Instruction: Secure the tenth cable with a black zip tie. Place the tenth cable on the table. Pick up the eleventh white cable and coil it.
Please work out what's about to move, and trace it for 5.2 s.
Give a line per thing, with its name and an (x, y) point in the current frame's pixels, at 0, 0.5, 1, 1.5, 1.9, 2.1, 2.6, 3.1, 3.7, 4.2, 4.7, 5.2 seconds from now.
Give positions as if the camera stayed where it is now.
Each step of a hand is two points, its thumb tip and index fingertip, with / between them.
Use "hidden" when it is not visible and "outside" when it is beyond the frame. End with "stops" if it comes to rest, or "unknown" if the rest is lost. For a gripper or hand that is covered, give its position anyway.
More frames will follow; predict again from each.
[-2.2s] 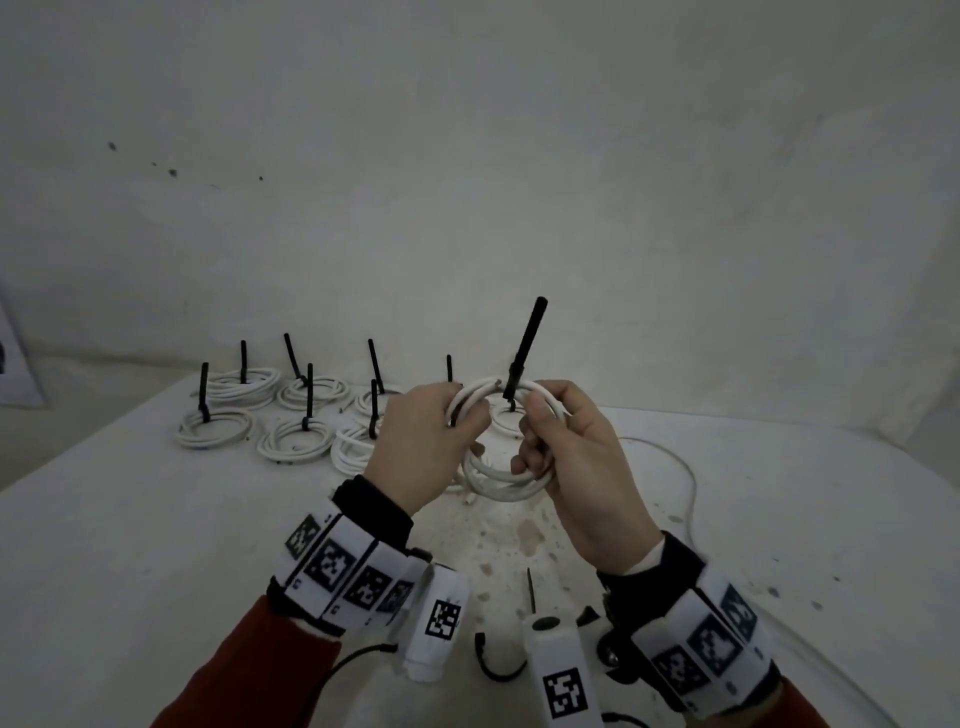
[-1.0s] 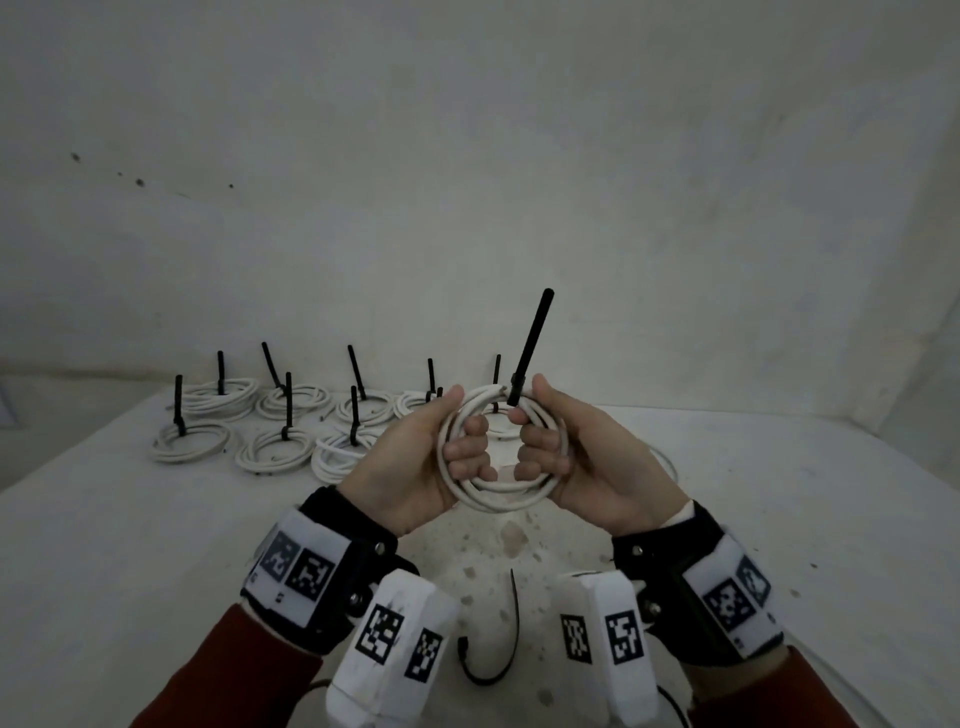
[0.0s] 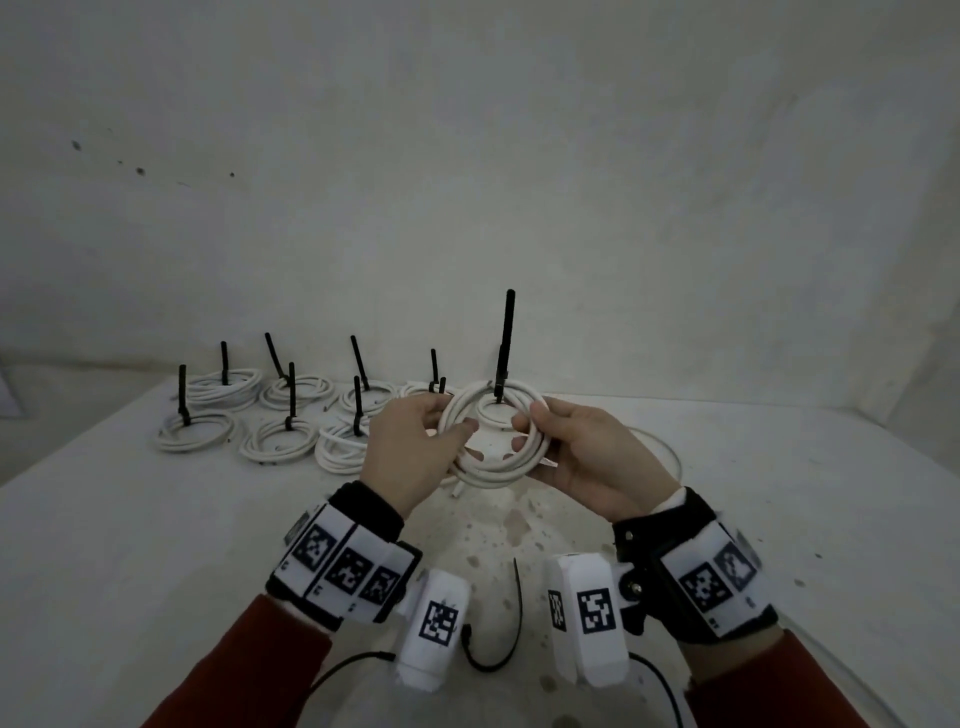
white cable coil with black zip tie: (495, 434) (498, 444) (499, 472) (544, 451) (539, 461) (525, 478) stops
white cable: (674, 456) (674, 456) (674, 456) (674, 456) (674, 456) (674, 456) (695, 528) (703, 377) (556, 256) (528, 302) (514, 249) (578, 168)
left hand: (473, 420)/(470, 404) (459, 403)/(484, 423) (479, 458)/(471, 434) (548, 472)/(507, 431) (520, 493)/(499, 473) (535, 486)/(500, 449) (606, 470)/(613, 451) (667, 362)/(660, 377) (376, 212)/(392, 231) (470, 326)/(456, 318) (391, 239)/(381, 271) (398, 257)/(402, 286)
right hand: (528, 404)/(509, 410) (525, 394)/(519, 414) (517, 471)/(499, 447) (556, 438)/(553, 438) (552, 449)/(552, 467) (555, 454)/(574, 451) (694, 565)/(714, 549) (701, 362)/(690, 392) (739, 367)/(738, 424) (637, 280)/(631, 328) (644, 308)/(624, 348) (835, 201)/(820, 195)

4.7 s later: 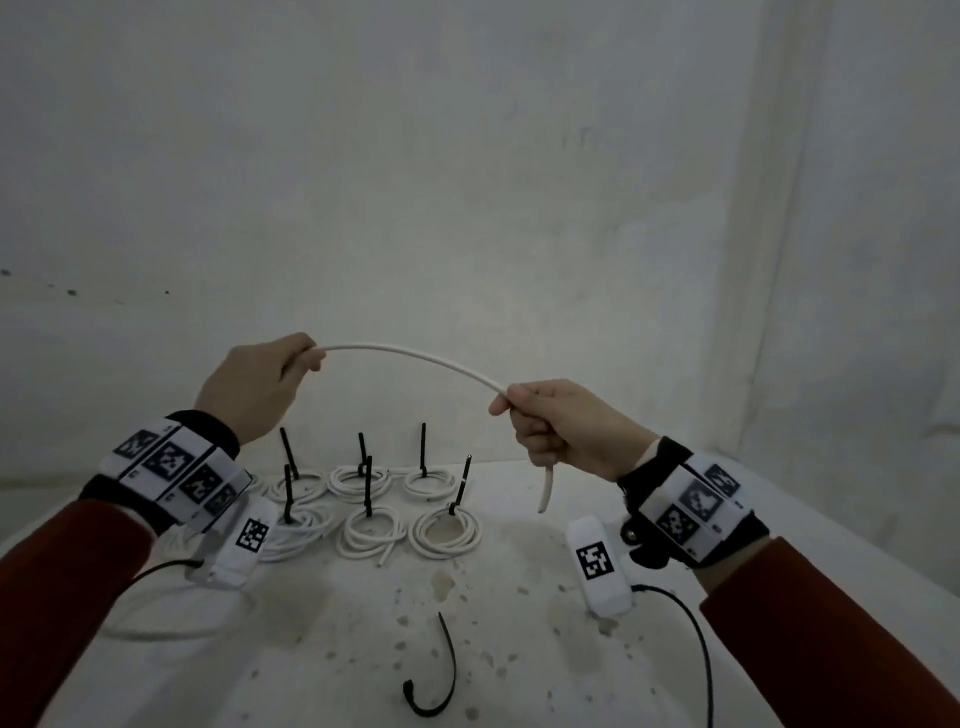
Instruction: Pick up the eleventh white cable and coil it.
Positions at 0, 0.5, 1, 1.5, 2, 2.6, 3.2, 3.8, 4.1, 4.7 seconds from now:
white cable: (408, 353) (439, 306) (462, 421) (418, 478) (364, 417) (400, 396) (365, 390) (447, 371) (457, 352) (437, 433)
left hand: (319, 346)/(312, 370) (325, 359)/(329, 381) (370, 447)/(364, 449) (349, 452)/(349, 453) (302, 360)/(313, 359) (331, 341)/(337, 346) (285, 318)/(284, 325) (307, 398)/(322, 394) (304, 442)/(313, 423) (297, 449)/(345, 446)
right hand: (509, 385)/(497, 414) (594, 315)/(578, 315) (586, 308)/(568, 307) (445, 443)/(452, 449) (427, 464)/(432, 504) (395, 474)/(390, 511) (416, 475)/(481, 521) (526, 370)/(490, 400) (575, 358)/(541, 329) (426, 335)/(404, 340)

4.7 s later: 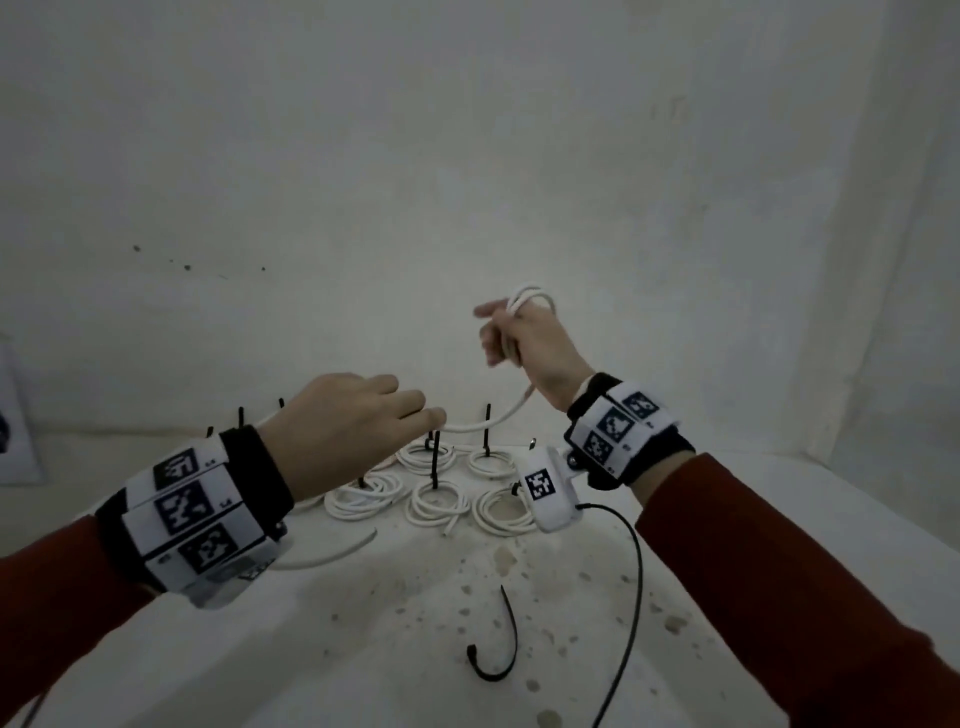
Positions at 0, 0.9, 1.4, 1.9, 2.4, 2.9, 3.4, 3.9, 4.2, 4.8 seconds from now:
white cable: (513, 410) (480, 372) (516, 381) (645, 356) (559, 415) (515, 442) (604, 338) (522, 385) (498, 435) (495, 477)
left hand: (382, 415)/(425, 416) (482, 347)/(475, 378) (492, 342)/(475, 370) (388, 464)/(433, 445) (445, 414)/(441, 410) (432, 346)/(430, 359) (468, 419)/(487, 379) (497, 409)/(476, 418) (495, 409)/(478, 403) (479, 420)/(471, 434)
right hand: (503, 313)/(482, 318) (505, 295)/(523, 386) (551, 319)/(548, 361) (714, 303)/(709, 295) (550, 405)/(547, 412) (545, 396)/(517, 475) (662, 320)/(624, 330) (516, 357)/(493, 371) (507, 380)/(468, 452) (533, 382)/(522, 419)

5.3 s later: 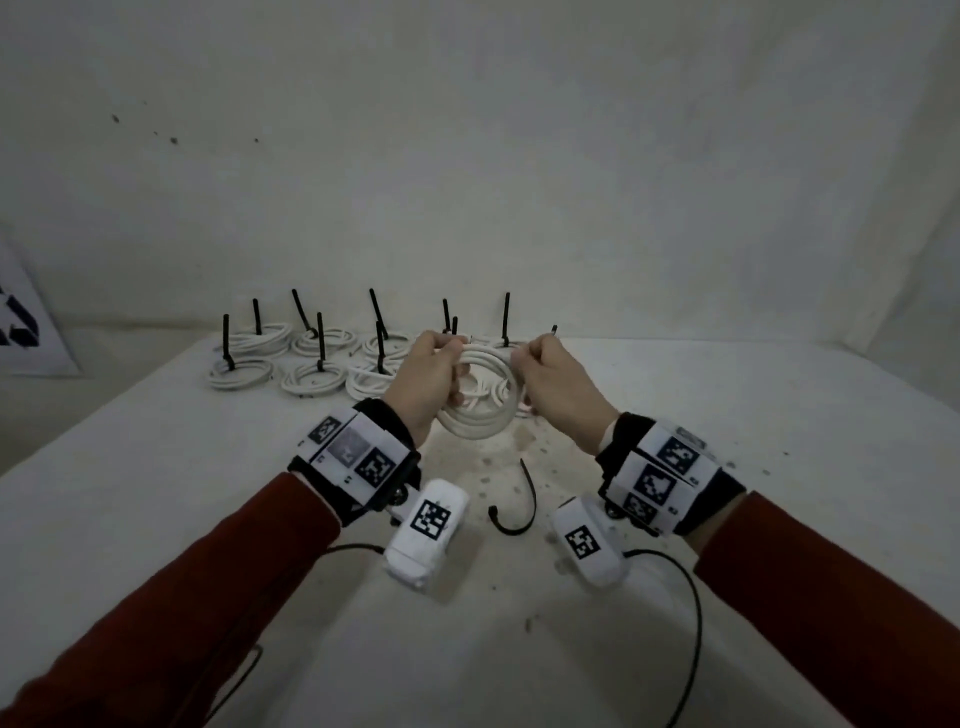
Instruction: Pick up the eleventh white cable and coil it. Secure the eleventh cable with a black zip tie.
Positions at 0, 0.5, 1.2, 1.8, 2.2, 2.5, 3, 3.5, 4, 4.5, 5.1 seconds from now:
white cable: (478, 392) (431, 392) (462, 349) (499, 366) (503, 364) (510, 384) (513, 378) (515, 374) (509, 355) (511, 356) (510, 372)
black zip tie: (528, 516) (486, 511) (456, 338) (526, 278) (533, 264) (521, 266) (515, 257) (530, 258) (506, 248) (506, 248) (513, 254)
left hand: (454, 338)/(465, 346) (417, 339)/(423, 351) (436, 292)/(437, 307) (485, 301)/(482, 323) (483, 308)/(477, 328) (497, 319)/(490, 338) (524, 341)/(499, 343) (517, 335)/(492, 330) (510, 313)/(487, 313) (507, 310)/(481, 318) (516, 326)/(488, 327)
right hand: (512, 348)/(520, 367) (487, 530)/(513, 519) (480, 362)/(490, 366) (517, 325)/(524, 319) (521, 333)/(529, 331) (515, 336)/(523, 340) (522, 322)/(525, 334) (535, 288)/(537, 279) (524, 304)/(519, 296) (530, 301)/(520, 297) (517, 282)/(525, 301)

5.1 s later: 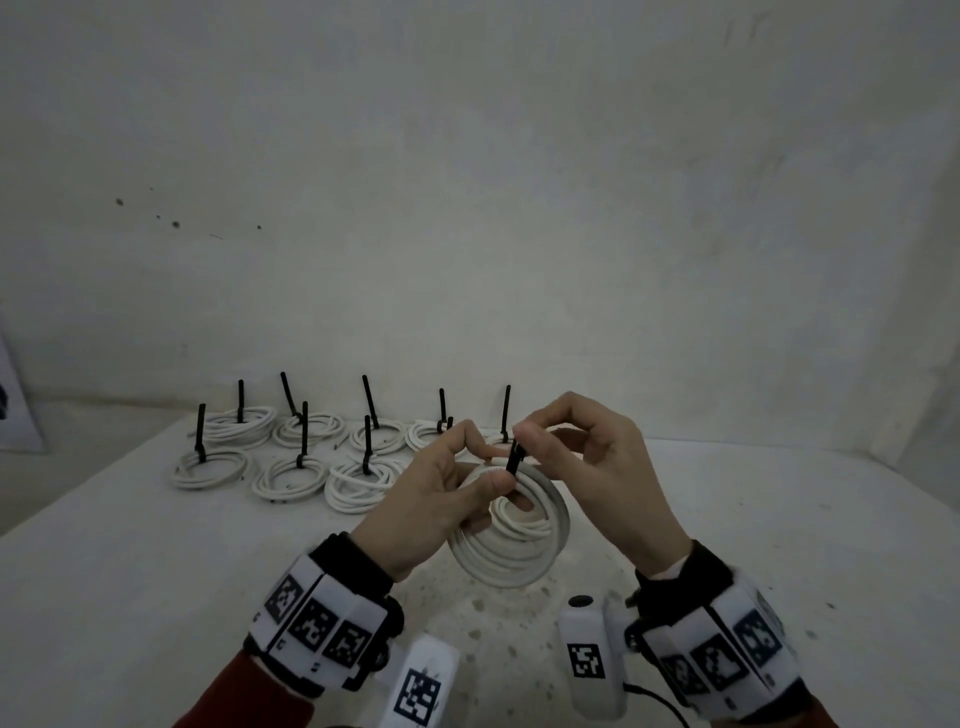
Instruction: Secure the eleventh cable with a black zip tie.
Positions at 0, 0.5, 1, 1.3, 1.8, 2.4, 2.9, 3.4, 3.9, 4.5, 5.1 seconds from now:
white cable: (509, 524) (499, 523) (495, 517) (496, 513) (474, 466) (464, 467) (464, 449) (471, 437) (482, 432) (476, 428) (481, 469)
black zip tie: (516, 455) (518, 457) (521, 458) (527, 459) (516, 454) (490, 431) (479, 458) (505, 433) (500, 433) (490, 439) (480, 417)
left hand: (517, 468)/(484, 463) (513, 474)/(483, 467) (519, 472)/(488, 467) (526, 478)/(492, 472) (504, 474)/(483, 465) (470, 426)/(451, 433) (472, 425)/(463, 427) (483, 443)/(486, 431) (491, 451)/(489, 434) (475, 452)/(471, 443) (448, 421)/(462, 451)
right hand: (519, 427)/(528, 438) (526, 436)/(529, 449) (530, 434)/(522, 417) (537, 431)/(531, 406) (521, 432)/(530, 454) (507, 465)/(482, 460) (494, 450)/(456, 459) (513, 438)/(499, 461) (515, 432)/(498, 456) (501, 437)/(491, 457) (506, 460)/(525, 434)

